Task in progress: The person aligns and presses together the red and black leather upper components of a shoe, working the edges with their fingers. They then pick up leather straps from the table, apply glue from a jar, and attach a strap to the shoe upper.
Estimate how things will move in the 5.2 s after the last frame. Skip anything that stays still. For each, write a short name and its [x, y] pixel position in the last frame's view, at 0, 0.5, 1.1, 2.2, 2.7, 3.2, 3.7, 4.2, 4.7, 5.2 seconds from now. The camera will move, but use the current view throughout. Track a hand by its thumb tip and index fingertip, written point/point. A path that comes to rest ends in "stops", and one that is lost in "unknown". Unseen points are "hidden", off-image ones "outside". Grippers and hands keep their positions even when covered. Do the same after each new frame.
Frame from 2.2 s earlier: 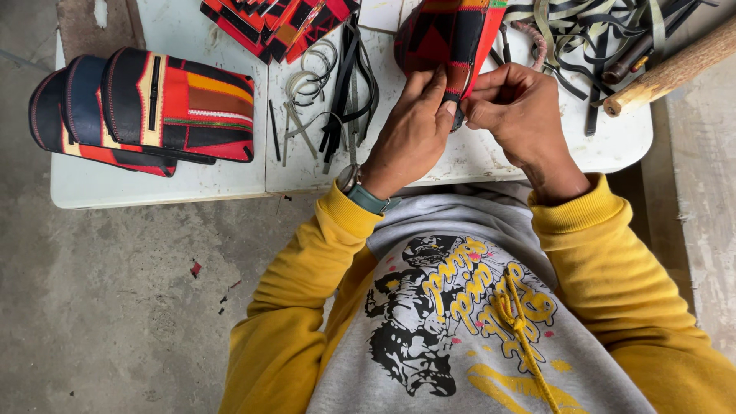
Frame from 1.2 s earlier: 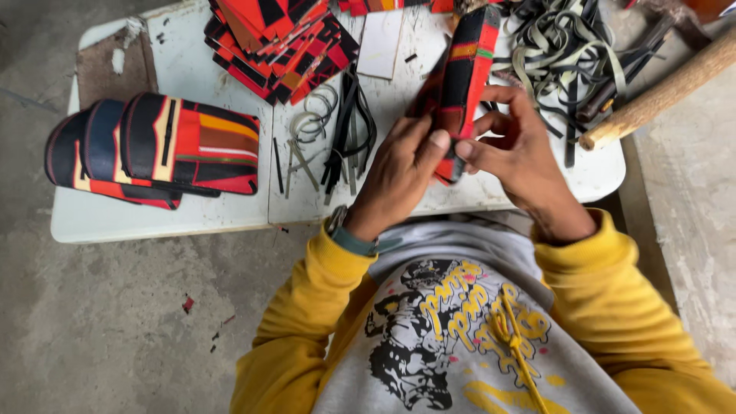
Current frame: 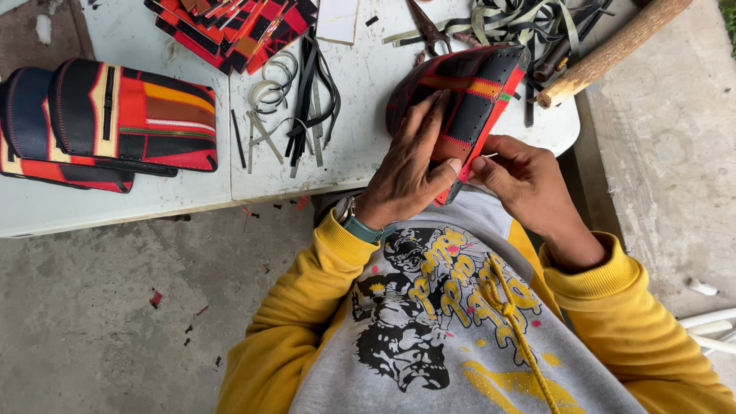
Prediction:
red and black patchwork leather piece: [458, 109] [462, 122] [478, 127] [445, 74] [453, 101] [461, 112] [404, 94] [407, 110] [405, 135] [404, 136]
left hand: [458, 161]/[442, 90] [455, 172]/[467, 117] [472, 156]/[481, 120] [422, 65]/[416, 36] [422, 40]/[411, 45] [439, 62]/[423, 42] [354, 56]/[350, 57] [418, 109]/[417, 64] [423, 134]/[423, 107] [433, 141]/[429, 107]
right hand: [477, 161]/[467, 147] [462, 163]/[460, 146] [490, 150]/[480, 150] [456, 141]/[475, 87] [518, 108]/[535, 61] [500, 117]/[495, 74] [512, 273]/[663, 173] [437, 145]/[445, 99] [455, 135]/[443, 108] [458, 139]/[444, 111]

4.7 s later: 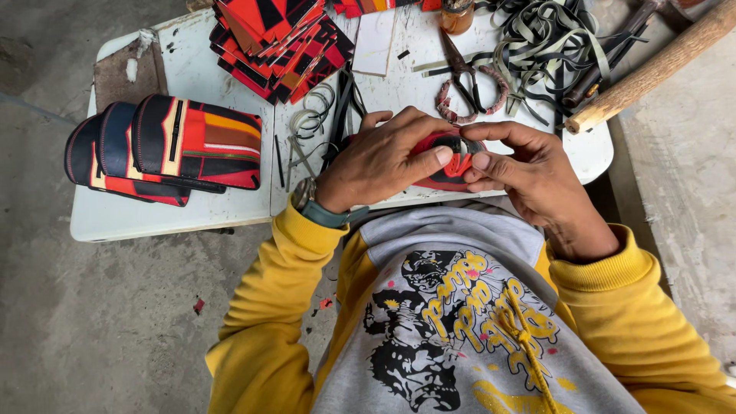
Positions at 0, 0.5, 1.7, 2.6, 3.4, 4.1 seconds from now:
red and black patchwork leather piece: [431, 159] [429, 159] [447, 142] [481, 234] [481, 235] [481, 221]
left hand: [447, 158]/[449, 132] [456, 165]/[455, 133] [469, 176]/[469, 99] [502, 237]/[508, 216] [507, 245]/[502, 223] [490, 220]/[499, 188]
right hand: [480, 160]/[469, 133] [483, 163]/[471, 136] [496, 151]/[484, 111] [545, 242]/[532, 219] [524, 242]/[518, 226] [513, 223]/[511, 197]

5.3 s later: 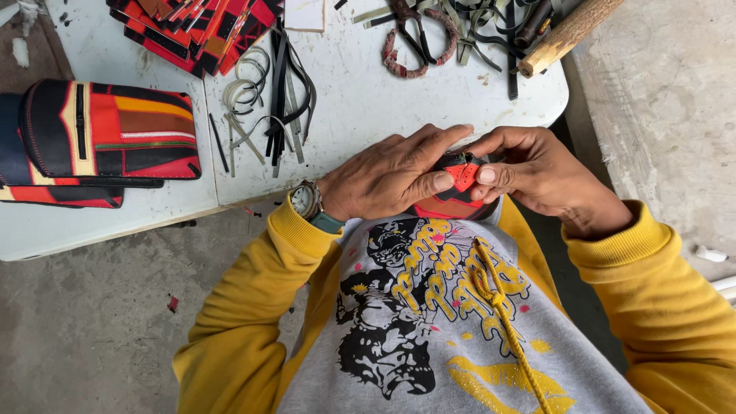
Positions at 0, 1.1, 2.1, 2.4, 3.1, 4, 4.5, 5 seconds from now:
red and black patchwork leather piece: [446, 186] [438, 197] [432, 203] [429, 205] stops
left hand: [449, 182]/[465, 128] [460, 214]/[464, 148] [461, 231]/[458, 171] [462, 246]/[453, 182] [457, 245]/[458, 184] [450, 243]/[454, 208] [442, 245]/[452, 181] [447, 246]/[456, 172]
right hand: [483, 171]/[471, 157] [472, 202]/[474, 185] [489, 223]/[462, 193] [478, 240]/[458, 201] [476, 244]/[462, 205] [469, 239]/[455, 206] [478, 234]/[460, 199] [473, 241]/[458, 198]

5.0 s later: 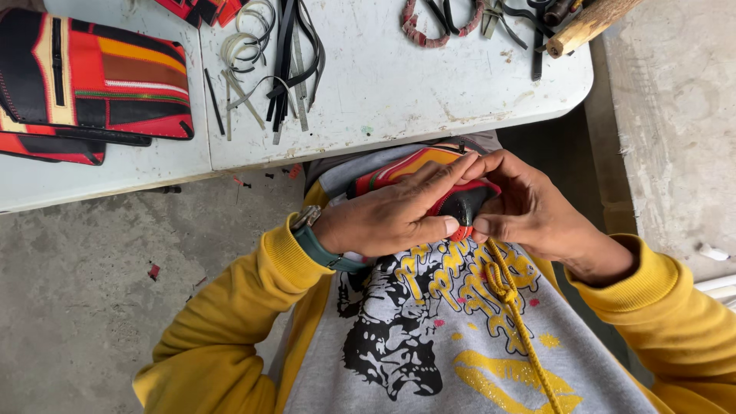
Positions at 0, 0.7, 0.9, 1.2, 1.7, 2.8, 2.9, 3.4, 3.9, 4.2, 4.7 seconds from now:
left hand: [452, 229]/[468, 153] [468, 209]/[468, 151] [454, 206]/[469, 142] [467, 205]/[483, 133] [461, 205]/[479, 131] [453, 200]/[478, 125] [461, 198]/[483, 124] [465, 205]/[478, 112] [463, 211]/[475, 138] stops
right hand: [478, 225]/[466, 180] [476, 214]/[469, 172] [479, 215]/[476, 170] [476, 215]/[479, 170] [478, 210]/[478, 169] [477, 201]/[479, 162] [474, 197]/[476, 162] [489, 204]/[466, 160] [478, 215]/[467, 173] [486, 211]/[471, 173] [479, 205]/[468, 167]

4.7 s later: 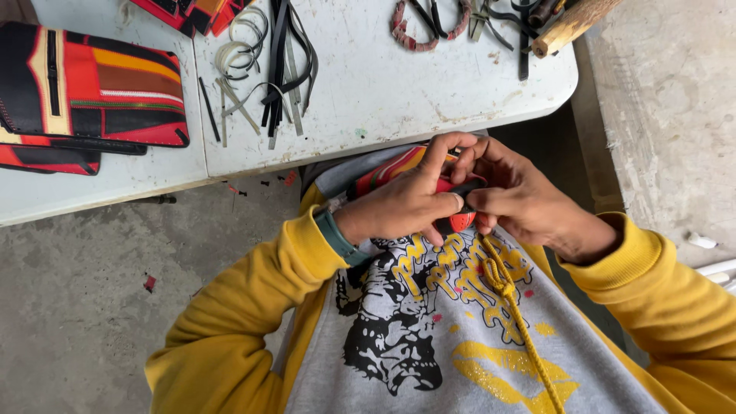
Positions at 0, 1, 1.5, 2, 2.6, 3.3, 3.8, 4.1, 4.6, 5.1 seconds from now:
red and black patchwork leather piece: [425, 184] [425, 183] [427, 182] [425, 180] [426, 180] [425, 180] [428, 181] [428, 179] [425, 178] [484, 170]
left hand: [458, 205]/[473, 137] [461, 210]/[478, 134] [456, 213]/[478, 128] [456, 208]/[478, 132] [461, 198]/[472, 129] [450, 209]/[466, 131] [457, 196]/[469, 134] [453, 198]/[464, 131] [453, 205]/[464, 125] [385, 230]/[379, 135]
right hand: [474, 203]/[462, 167] [467, 208]/[458, 169] [472, 209]/[473, 164] [462, 201]/[464, 165] [465, 202]/[462, 161] [463, 210]/[461, 164] [474, 204]/[465, 164] [470, 200]/[458, 160] [458, 204]/[451, 157] [561, 192]/[566, 141]

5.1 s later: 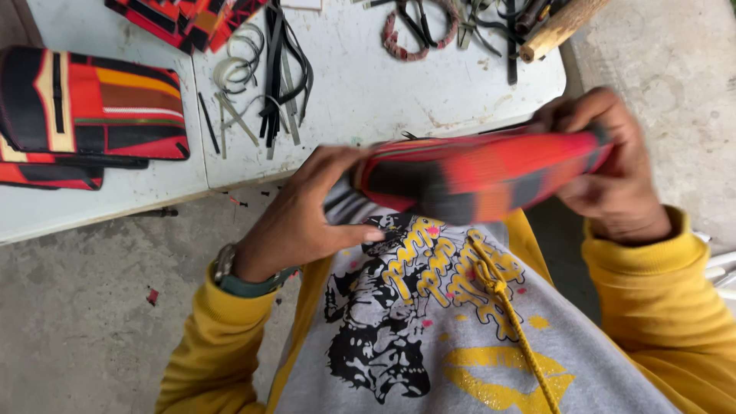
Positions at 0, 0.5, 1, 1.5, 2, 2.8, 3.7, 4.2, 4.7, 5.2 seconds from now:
red and black patchwork leather piece: [477, 173] [459, 172] [457, 180] [449, 186] [446, 182] [438, 178] [447, 183] [442, 184] stops
left hand: [383, 234]/[373, 142] [419, 195]/[428, 149] [489, 199]/[497, 152] [488, 213]/[493, 170] [491, 206]/[486, 173] [470, 202]/[468, 173] [479, 207]/[462, 165] [470, 203]/[458, 169] [469, 219]/[453, 175] [472, 221]/[457, 178]
right hand: [554, 192]/[556, 142] [503, 211]/[519, 137] [520, 207]/[498, 164] [510, 217]/[486, 183] [501, 218]/[481, 176] [490, 194]/[472, 184] [494, 231]/[482, 178] [495, 229]/[474, 167] [500, 216]/[485, 157] [501, 219]/[486, 158]

